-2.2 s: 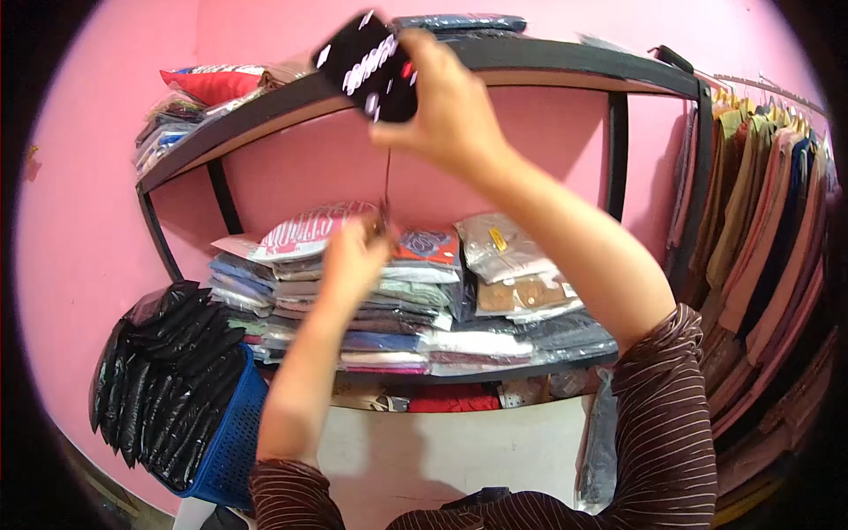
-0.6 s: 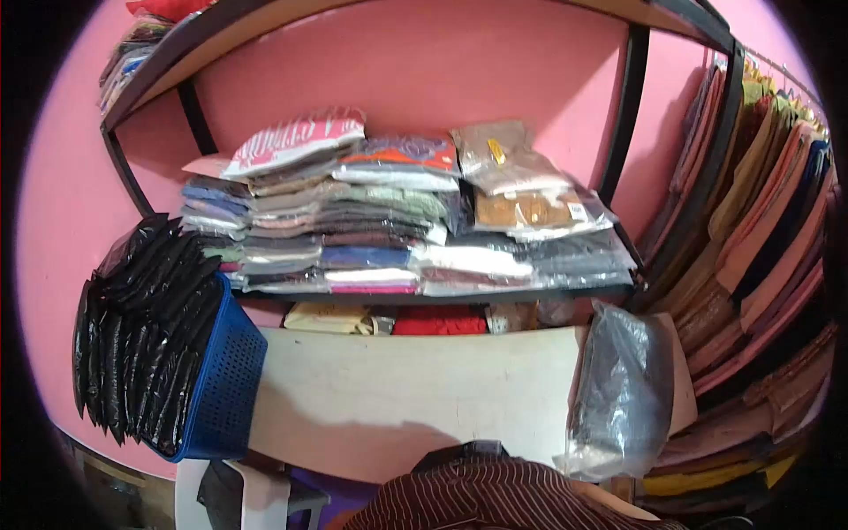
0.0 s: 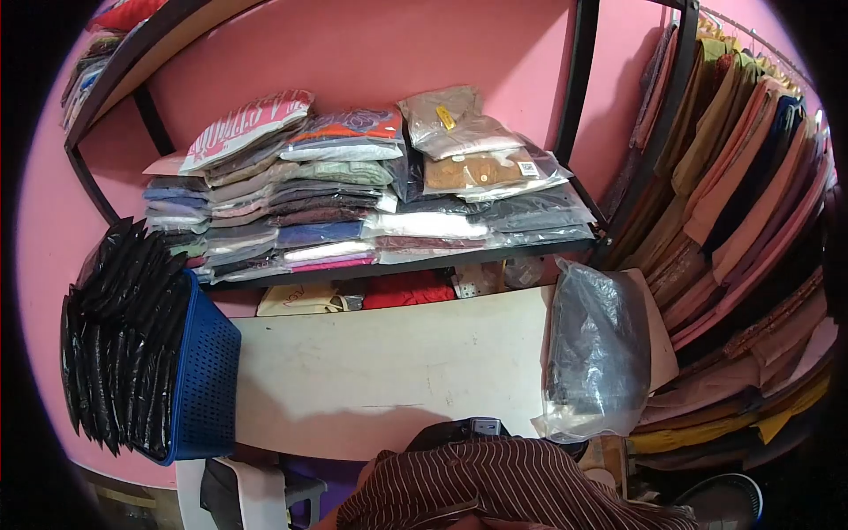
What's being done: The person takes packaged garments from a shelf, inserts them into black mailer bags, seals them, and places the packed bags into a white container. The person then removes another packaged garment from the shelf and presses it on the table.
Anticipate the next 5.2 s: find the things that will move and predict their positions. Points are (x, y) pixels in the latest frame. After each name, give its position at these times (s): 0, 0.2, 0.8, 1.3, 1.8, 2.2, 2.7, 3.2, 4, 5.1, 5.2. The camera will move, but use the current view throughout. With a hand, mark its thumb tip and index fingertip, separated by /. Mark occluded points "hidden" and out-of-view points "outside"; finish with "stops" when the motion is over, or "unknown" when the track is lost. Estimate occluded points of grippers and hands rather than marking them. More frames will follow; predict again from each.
pale pink garment in clear wrap with yellow sticker: (453, 126) (453, 126) (453, 126) (466, 138) (476, 372) (475, 376) (449, 380) (441, 378) (435, 372) stops
left hand: (378, 457)/(373, 453) (368, 449)/(364, 445) (365, 399)/(362, 400) (377, 379)/(382, 388) unknown
right hand: (538, 478)/(533, 473) (534, 458)/(532, 455) (443, 182)/(446, 168) (456, 180)/(460, 177) (459, 399)/(459, 397) (502, 408)/(518, 389) (505, 410)/(492, 399) (492, 417)/(492, 388) (478, 370)/(490, 372) (443, 374)/(442, 350) (443, 374)/(442, 350)

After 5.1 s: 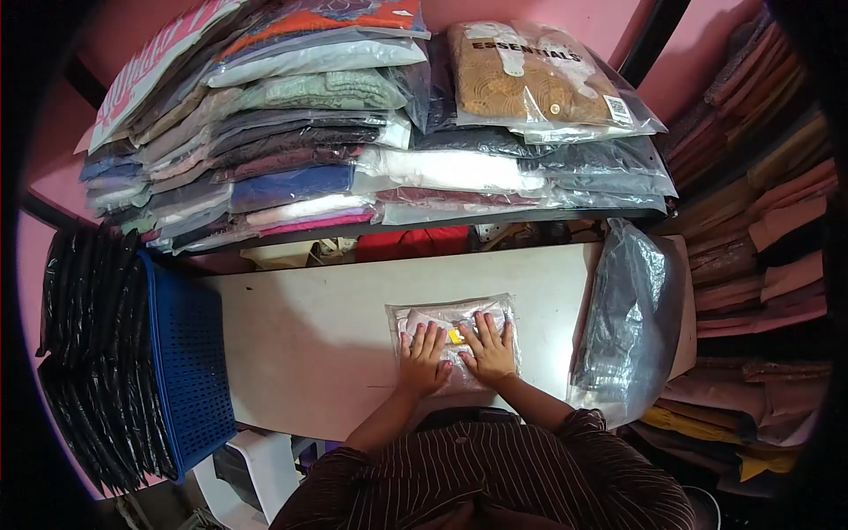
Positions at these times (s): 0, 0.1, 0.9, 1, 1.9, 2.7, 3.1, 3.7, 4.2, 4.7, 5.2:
pale pink garment in clear wrap with yellow sticker: (453, 344) (453, 345) (454, 345) (452, 348) (461, 349) (461, 349) (461, 349) (494, 399) outside stops
black plastic mailer bag: hidden hidden hidden hidden hidden hidden hidden (548, 419) (485, 399) (382, 354) (253, 351)
clear plastic pack of dark mailers: (628, 322) (628, 322) (628, 322) (628, 322) (628, 340) (631, 331) (641, 357) (645, 398) (645, 398) (620, 346) (629, 346)
left hand: (451, 362)/(441, 331) (451, 362)/(441, 331) (448, 364)/(437, 331) (433, 367)/(420, 336) (422, 409)/(406, 383) unknown
right hand: (462, 354)/(463, 325) (462, 354)/(462, 325) (463, 354)/(466, 325) (468, 358)/(471, 329) (591, 430)/(601, 419) (606, 362)/(612, 352) (610, 411)/(624, 399) (553, 381)/(547, 386) (524, 348)/(508, 353) (542, 379)/(545, 358) (554, 370)/(562, 354)

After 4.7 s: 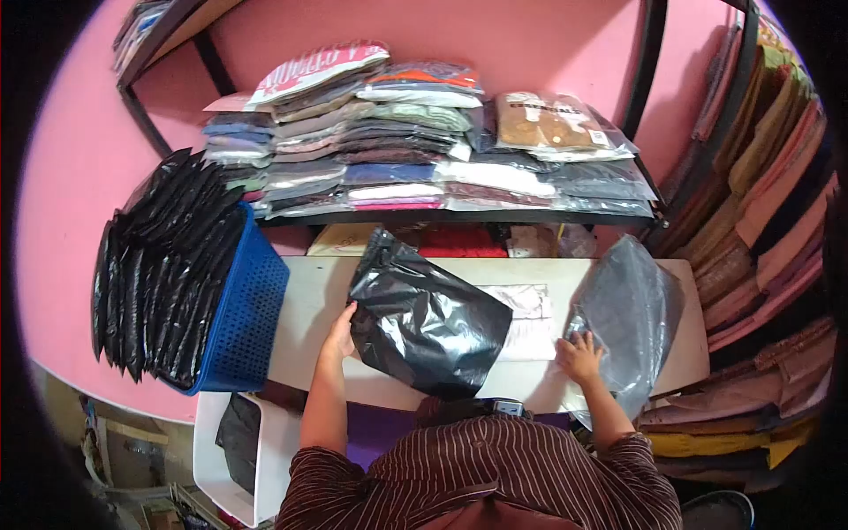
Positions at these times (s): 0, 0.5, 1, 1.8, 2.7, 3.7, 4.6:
pale pink garment in clear wrap with yellow sticker: (525, 321) (525, 321) (481, 317) (479, 294) (447, 303) (420, 343) hidden
black plastic mailer bag: (427, 318) (316, 304) (342, 295) (366, 330) (364, 328) (370, 334) (398, 344)
left hand: (351, 301)/(367, 304) (250, 307)/(263, 306) (396, 307)/(385, 298) (447, 372)/(443, 342) (423, 362)/(415, 350) (405, 336)/(402, 339) (438, 351)/(441, 345)
right hand: (559, 361)/(561, 342) (569, 351)/(576, 338) (524, 358)/(530, 336) (508, 345)/(521, 301) (509, 370)/(502, 335) (469, 378)/(456, 340) (457, 339)/(453, 321)

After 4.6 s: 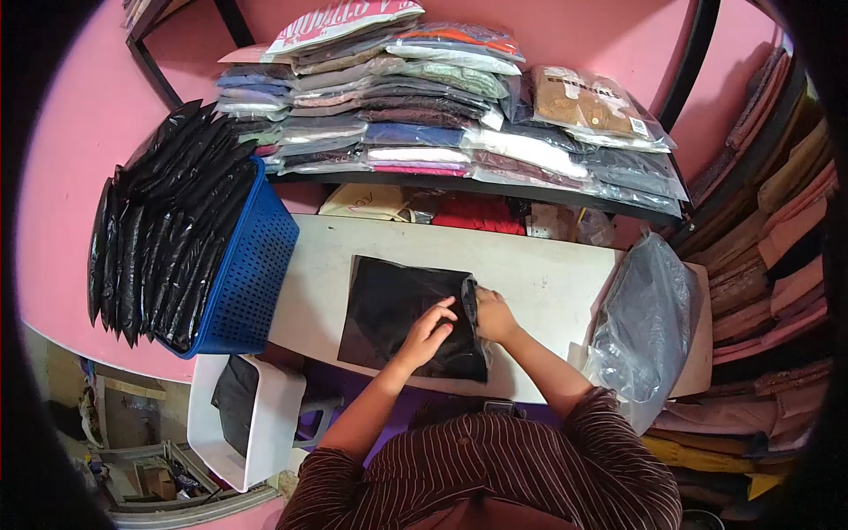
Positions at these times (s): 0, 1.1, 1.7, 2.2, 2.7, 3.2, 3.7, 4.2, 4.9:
black plastic mailer bag: (408, 318) (451, 335) (501, 300) (518, 222) (490, 312) (487, 303) stops
left hand: (449, 329)/(453, 324) (489, 286)/(484, 266) (444, 232)/(447, 230) (415, 228)/(425, 220) (455, 306)/(444, 287) (483, 333)/(475, 300) (484, 331)/(477, 299) (482, 281)/(478, 256) (487, 295)/(478, 266)
right hand: (469, 317)/(466, 297) (516, 386)/(519, 384) (597, 298)/(603, 299) (613, 256)/(619, 253) (530, 322)/(536, 308) (493, 334)/(502, 308) (493, 333)/(501, 306) (496, 280)/(503, 256) (491, 296)/(498, 272)

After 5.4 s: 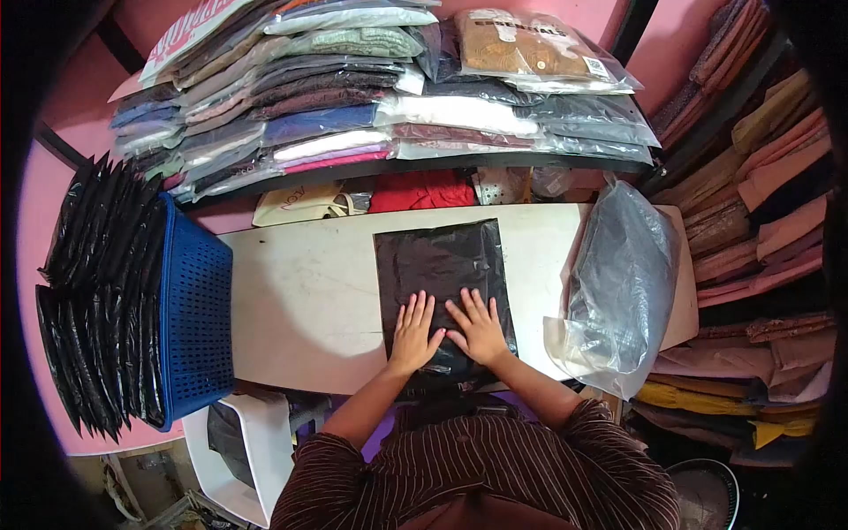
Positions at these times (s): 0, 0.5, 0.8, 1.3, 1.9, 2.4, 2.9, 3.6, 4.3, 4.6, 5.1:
black plastic mailer bag: (444, 299) (446, 309) (445, 310) (445, 302) (444, 290) (446, 290) (444, 289) (332, 363) (187, 502) (211, 497) (237, 466)
left hand: (443, 331)/(430, 297) (404, 365)/(394, 332) (397, 398)/(391, 362) (407, 407)/(406, 375) (389, 342)/(385, 341) (431, 363)/(432, 336) (404, 357)/(409, 336) (299, 406)/(297, 395) (192, 529)/(192, 526) (205, 517)/(207, 515) (255, 470)/(234, 460)
right hand: (450, 333)/(452, 301) (503, 356)/(504, 324) (523, 373)/(513, 348) (503, 345)/(511, 340) (505, 318)/(513, 317) (466, 364)/(458, 342) (503, 340)/(494, 326) (414, 342)/(411, 341) (177, 462)/(178, 459) (188, 458)/(188, 456) (260, 458)/(253, 450)

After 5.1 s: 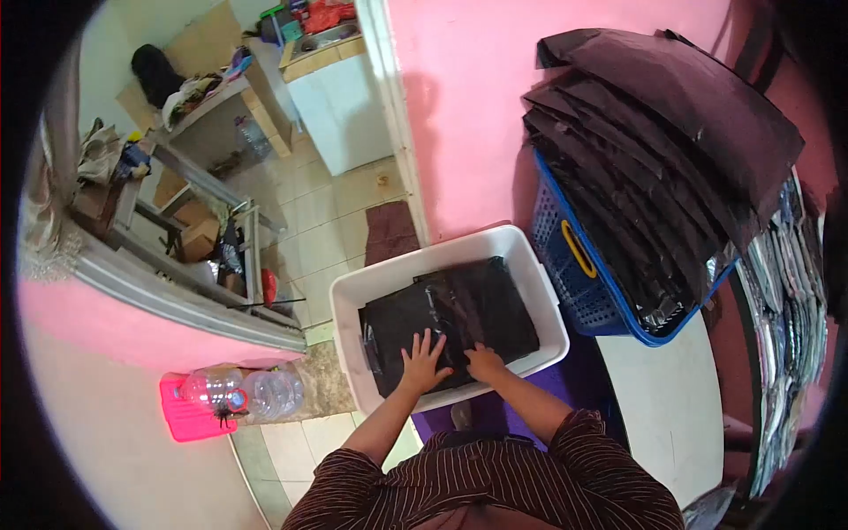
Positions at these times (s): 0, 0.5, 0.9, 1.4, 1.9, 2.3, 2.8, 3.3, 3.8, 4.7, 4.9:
black plastic mailer bag: (424, 335) (441, 326) (464, 320) (569, 366) stops
left hand: (452, 372)/(442, 336) (467, 372)/(456, 337) (475, 336)/(454, 310) (662, 401)/(670, 374) stops
right hand: (468, 370)/(466, 353) (555, 389)/(556, 375) (645, 435)/(648, 427) (715, 440)/(718, 434) (750, 431)/(764, 424) (744, 398)/(762, 383) (777, 383)/(786, 371) (770, 376)/(785, 357) (768, 376)/(783, 357) (780, 359)/(782, 360) (777, 361)/(781, 360)

